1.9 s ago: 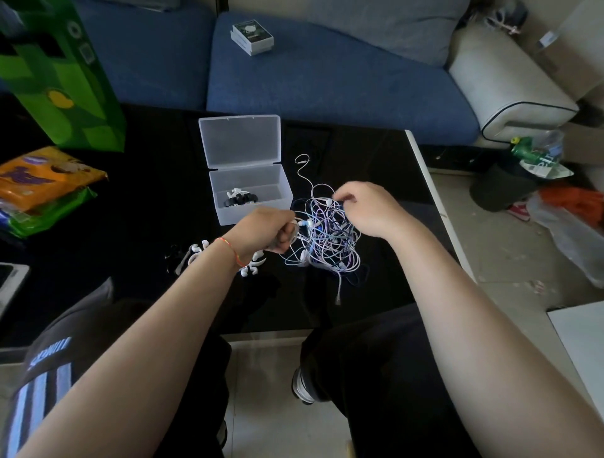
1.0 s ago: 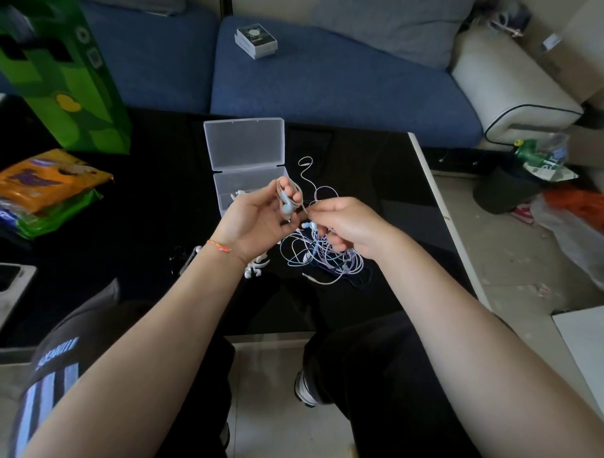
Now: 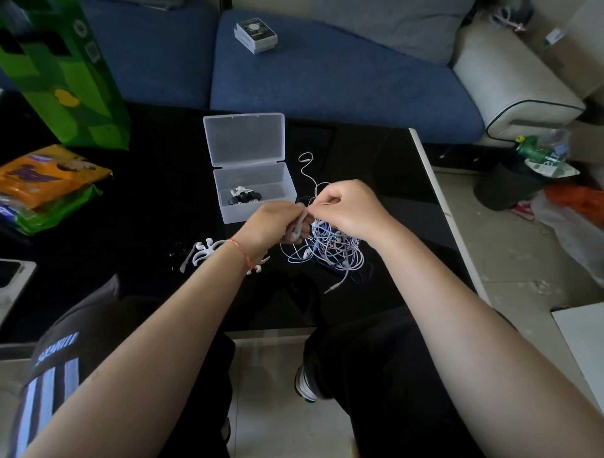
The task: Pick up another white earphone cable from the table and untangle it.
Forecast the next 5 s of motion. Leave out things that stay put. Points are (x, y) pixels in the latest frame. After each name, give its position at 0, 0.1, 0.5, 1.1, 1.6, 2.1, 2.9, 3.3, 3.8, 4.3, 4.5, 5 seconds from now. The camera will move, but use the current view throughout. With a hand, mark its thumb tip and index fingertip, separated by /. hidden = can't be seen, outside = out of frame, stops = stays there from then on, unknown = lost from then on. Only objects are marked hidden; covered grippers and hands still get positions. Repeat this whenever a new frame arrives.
white earphone cable: (298, 225) (299, 225) (290, 201) (290, 204) (286, 202) (306, 227) (299, 215) (292, 208) (297, 205) (304, 206) (301, 201) (302, 206)
left hand: (304, 205)/(311, 224) (310, 201)/(316, 225) (282, 178)/(298, 182) (295, 202)/(298, 198) (294, 206)/(291, 219) (318, 215)/(315, 232) (296, 198)/(296, 211) (285, 189)/(291, 199) (285, 190)/(297, 206) (296, 202)/(307, 210) (300, 202)/(310, 210) (306, 210)/(305, 217)
right hand: (312, 208)/(313, 212) (312, 203)/(315, 205) (306, 210)/(299, 216) (302, 236)/(300, 241) (295, 240)/(288, 248) (336, 181)/(323, 192) (316, 200)/(309, 202) (303, 197)/(300, 198) (307, 198)/(300, 194) (311, 193)/(301, 190) (312, 189)/(301, 191) (303, 191)/(300, 203)

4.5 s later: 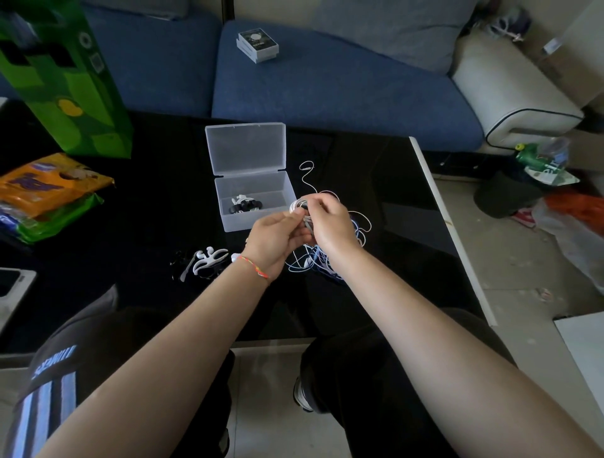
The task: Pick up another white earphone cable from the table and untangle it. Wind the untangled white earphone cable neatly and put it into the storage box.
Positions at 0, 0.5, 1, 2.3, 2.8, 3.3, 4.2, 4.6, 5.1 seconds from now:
white earphone cable: (302, 211) (303, 216) (307, 225) (303, 216) (298, 235) (306, 232) (309, 218) (326, 190) (325, 200)
white cable tie clip: hidden hidden hidden hidden (274, 242) (275, 242) (292, 229) (300, 210) (304, 215)
left hand: (302, 212)/(311, 220) (307, 220)/(306, 227) (300, 227)/(301, 221) (297, 218)/(297, 216) (262, 258)/(259, 241) (275, 241)/(257, 239) (289, 219)/(292, 223) (288, 207)/(294, 206) (293, 214)/(301, 215)
right hand: (313, 199)/(302, 201) (304, 201)/(301, 213) (299, 209)/(298, 217) (308, 198)/(314, 206) (298, 211)/(306, 219) (307, 207)/(313, 214) (313, 196)/(319, 207) (329, 182)/(326, 184) (331, 183)/(333, 195)

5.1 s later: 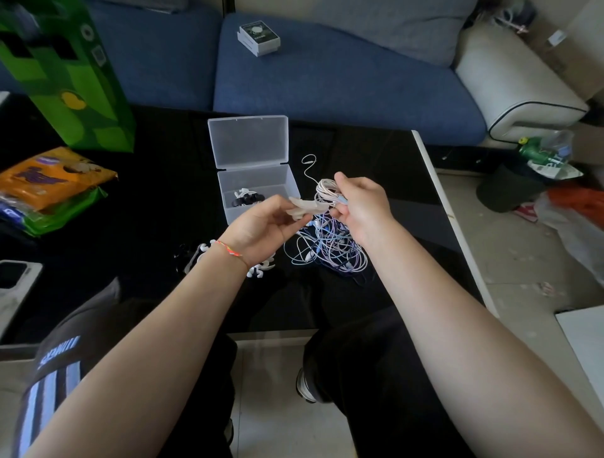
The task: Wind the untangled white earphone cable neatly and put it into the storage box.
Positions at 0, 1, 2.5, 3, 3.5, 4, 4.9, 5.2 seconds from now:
white earphone cable: (328, 192) (327, 192) (308, 211) (308, 213) (310, 219) (314, 217) (309, 211) (302, 213)
white cable tie clip: (308, 207) (308, 214) (307, 210) (308, 215) (310, 224) (313, 225) (313, 218) (306, 214)
left hand: (297, 206)/(305, 207) (310, 213)/(320, 214) (314, 216)/(318, 219) (308, 225)/(318, 221) (313, 239)/(324, 216) (310, 221)/(322, 221) (312, 219)/(314, 209) (302, 191)/(303, 203)
right hand: (334, 176)/(336, 187) (333, 178)/(327, 186) (304, 190)/(314, 196) (303, 190)/(308, 197) (301, 193)/(309, 201) (309, 187)/(314, 193) (304, 185)/(314, 200) (304, 184)/(312, 195)

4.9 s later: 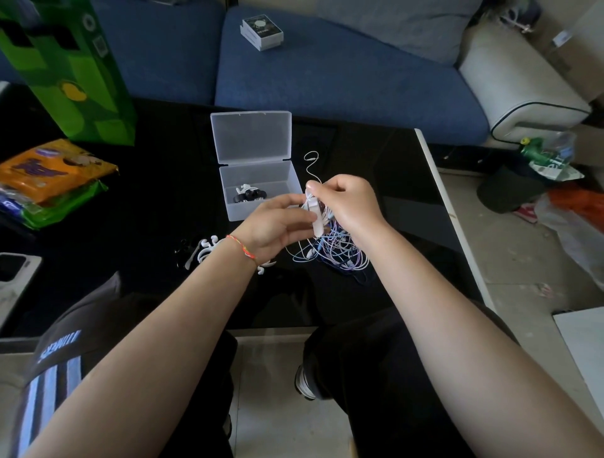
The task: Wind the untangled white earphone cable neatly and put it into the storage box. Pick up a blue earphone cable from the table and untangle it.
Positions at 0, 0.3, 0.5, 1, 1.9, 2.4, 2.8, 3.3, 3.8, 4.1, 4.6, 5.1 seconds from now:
white earphone cable: (314, 208) (308, 209) (298, 208) (281, 213) (260, 143) (245, 170) (241, 177) (252, 194) stops
white cable tie clip: (315, 215) (309, 211) (301, 211) (284, 212) (257, 158) (259, 184) hidden hidden hidden hidden hidden hidden
clear plastic storage box: (259, 176) (259, 176) (259, 176) (259, 176) (259, 176) (274, 164) (276, 170) (278, 174) (277, 174) (238, 166) stops
blue earphone cable: (332, 241) (332, 241) (332, 241) (332, 241) (332, 241) (332, 241) (332, 241) (332, 241) (333, 227) (349, 210) (333, 193) (369, 170)
tangled bunch of earphone cables: (336, 246) (336, 246) (336, 246) (336, 246) (336, 246) (336, 246) (336, 246) (336, 246) (330, 243) (336, 233) (336, 232) (341, 209)
left hand: (315, 216)/(317, 206) (305, 188)/(306, 200) (294, 189)/(295, 198) (278, 203)/(276, 212) (229, 191)/(227, 174) (240, 190)/(248, 175) (238, 189)/(251, 177) (283, 219)/(290, 221) (265, 226)/(268, 207) (260, 226)/(257, 210) (293, 198)/(293, 207) (295, 219)/(297, 221)
right hand: (308, 182)/(317, 197) (308, 180)/(315, 192) (299, 188)/(304, 189) (286, 236)/(289, 207) (282, 163)/(281, 168) (276, 194)/(279, 193) (266, 193)/(262, 181) (325, 224)/(306, 223) (322, 201)/(324, 216) (333, 176)/(327, 186) (355, 195)/(340, 196) (381, 149)/(376, 159)

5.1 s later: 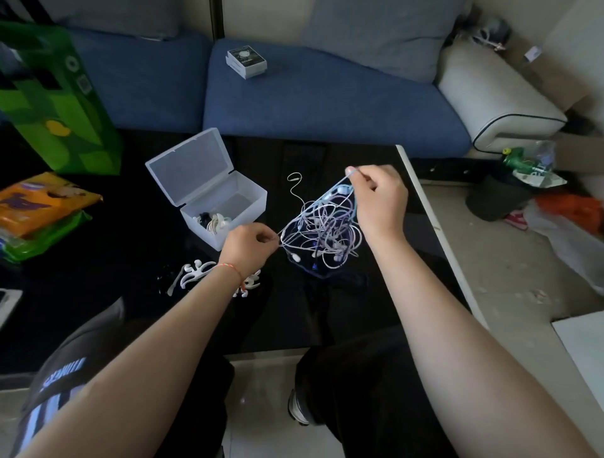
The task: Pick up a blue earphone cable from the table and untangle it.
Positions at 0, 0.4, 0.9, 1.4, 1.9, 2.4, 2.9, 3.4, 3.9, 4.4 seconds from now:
blue earphone cable: (330, 194) (280, 184) (292, 201) (294, 216) (306, 207) (306, 194) (330, 167) (334, 187) (311, 208) (320, 216)
tangled bunch of earphone cables: (326, 227) (316, 248) (314, 252) (320, 251) (325, 254) (321, 253) (307, 246) (306, 252) (306, 262) (339, 266)
left hand: (275, 241)/(277, 242) (257, 193)/(262, 197) (284, 221)/(286, 224) (267, 217)/(267, 218) (300, 238)/(301, 240) (293, 223)/(298, 229) (306, 192)/(315, 194) (269, 182)/(279, 193) (278, 211)/(288, 223) (286, 198)/(299, 206)
right hand: (352, 170)/(348, 179) (333, 232)/(340, 245) (334, 232)/(326, 222) (310, 203)/(306, 208) (321, 194)/(306, 193) (320, 174)/(325, 188) (318, 220)/(314, 221) (379, 190)/(375, 196) (339, 197)/(336, 199) (356, 217)/(356, 207)

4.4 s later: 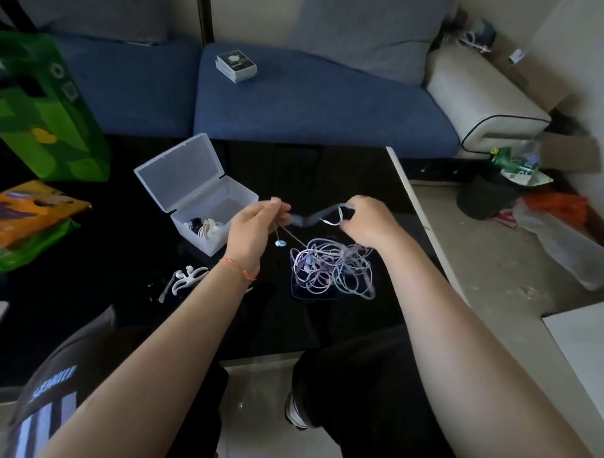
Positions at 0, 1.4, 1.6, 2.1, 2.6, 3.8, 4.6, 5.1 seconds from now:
blue earphone cable: (311, 218) (307, 238) (307, 238) (306, 236) (308, 241) (285, 212) (288, 194) (315, 197)
tangled bunch of earphone cables: (330, 267) (316, 270) (315, 270) (317, 268) (319, 272) (313, 270) stops
left hand: (276, 201)/(289, 209) (294, 243)/(304, 252) (291, 236)/(301, 247) (296, 238)/(308, 242) (308, 248)/(307, 262) (268, 189)/(285, 192) (226, 188)/(237, 194) (317, 231)/(322, 235)
right hand: (346, 219)/(346, 209) (322, 233)/(324, 239) (322, 245)/(325, 249) (324, 242)/(313, 235) (325, 241)/(318, 242) (303, 234)/(300, 237) (352, 207)/(353, 229) (324, 183)/(309, 189)

